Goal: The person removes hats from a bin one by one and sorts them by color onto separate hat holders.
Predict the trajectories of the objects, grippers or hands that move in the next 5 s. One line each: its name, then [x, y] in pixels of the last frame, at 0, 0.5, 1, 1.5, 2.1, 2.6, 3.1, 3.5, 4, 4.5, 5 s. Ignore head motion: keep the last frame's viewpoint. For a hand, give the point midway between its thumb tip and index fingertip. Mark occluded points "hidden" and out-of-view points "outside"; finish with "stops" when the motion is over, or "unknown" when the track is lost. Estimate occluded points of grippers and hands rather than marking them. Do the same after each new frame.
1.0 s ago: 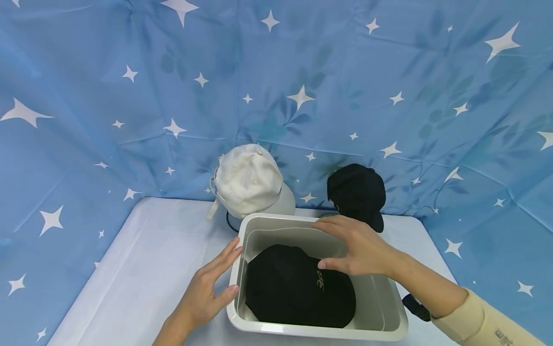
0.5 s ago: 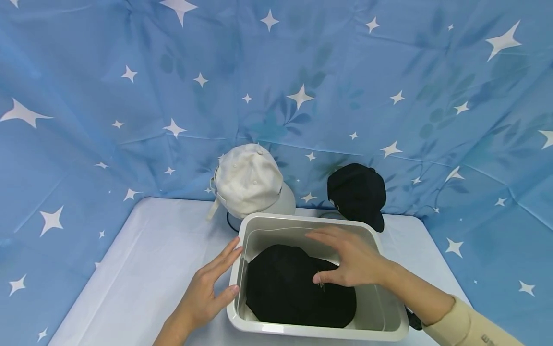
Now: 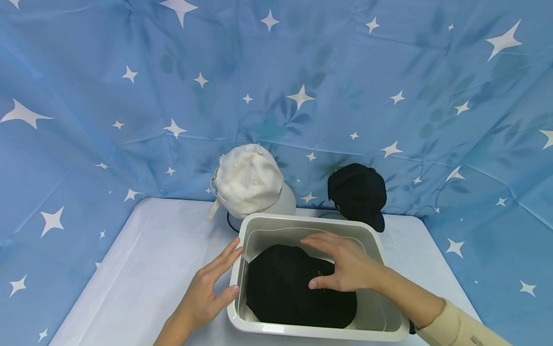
right hand: [309, 264] [305, 269] [302, 272] [301, 275] [302, 276] [304, 277] [306, 274] [308, 270] [314, 264] [317, 263] [325, 259]

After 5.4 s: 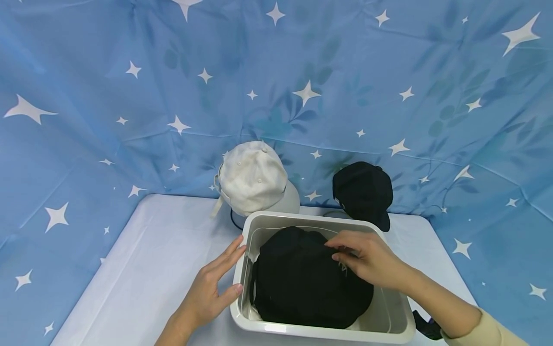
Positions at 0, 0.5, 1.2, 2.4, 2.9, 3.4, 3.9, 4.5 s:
black cap with gold logo: [313, 275] [317, 271] [320, 265] [332, 249] [348, 229] [369, 207] [386, 188] [395, 177]
right hand: [335, 255] [339, 248] [343, 243] [355, 227] [381, 210] [413, 190] [434, 171] [439, 157]

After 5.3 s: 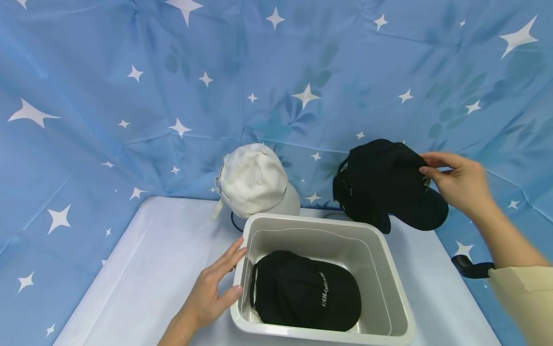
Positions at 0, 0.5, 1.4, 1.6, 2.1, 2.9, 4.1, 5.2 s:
black cap with gold logo: [391, 182] [384, 187] [372, 194] [370, 195] stops
right hand: [429, 164] [418, 169] [407, 177] [405, 179] [403, 182] [407, 183] [403, 189] [362, 225]

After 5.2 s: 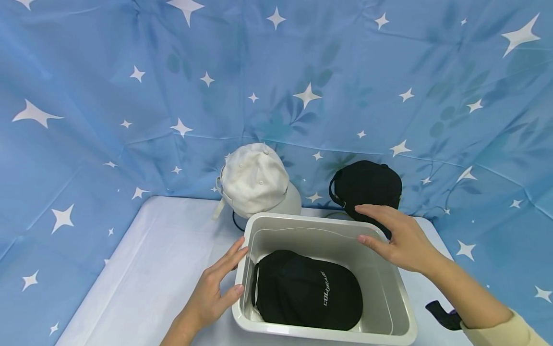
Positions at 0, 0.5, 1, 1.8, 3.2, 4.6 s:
right hand: [363, 224] [344, 241] [332, 251] [317, 265] [310, 282] [318, 273]

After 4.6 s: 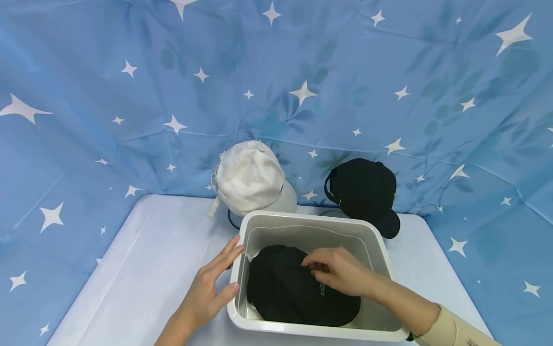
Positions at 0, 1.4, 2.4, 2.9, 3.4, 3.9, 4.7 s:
black cap with white lettering: [302, 285] [308, 276] [314, 270] [317, 264] [326, 258] [341, 242] [374, 199]
right hand: [313, 271] [335, 257] [343, 250] [349, 243] [362, 234] [381, 218] [422, 175]

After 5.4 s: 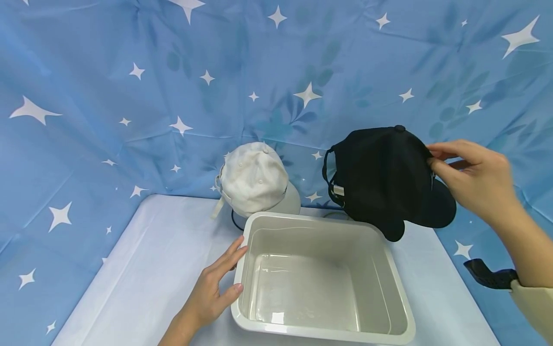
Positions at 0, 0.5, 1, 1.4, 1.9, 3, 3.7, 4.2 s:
black cap with white lettering: [390, 176] [388, 176] [385, 181] [383, 185] [380, 188] [373, 194] stops
right hand: [437, 154] [430, 154] [424, 161] [419, 165] [413, 170] [412, 182] [413, 187] [417, 190]

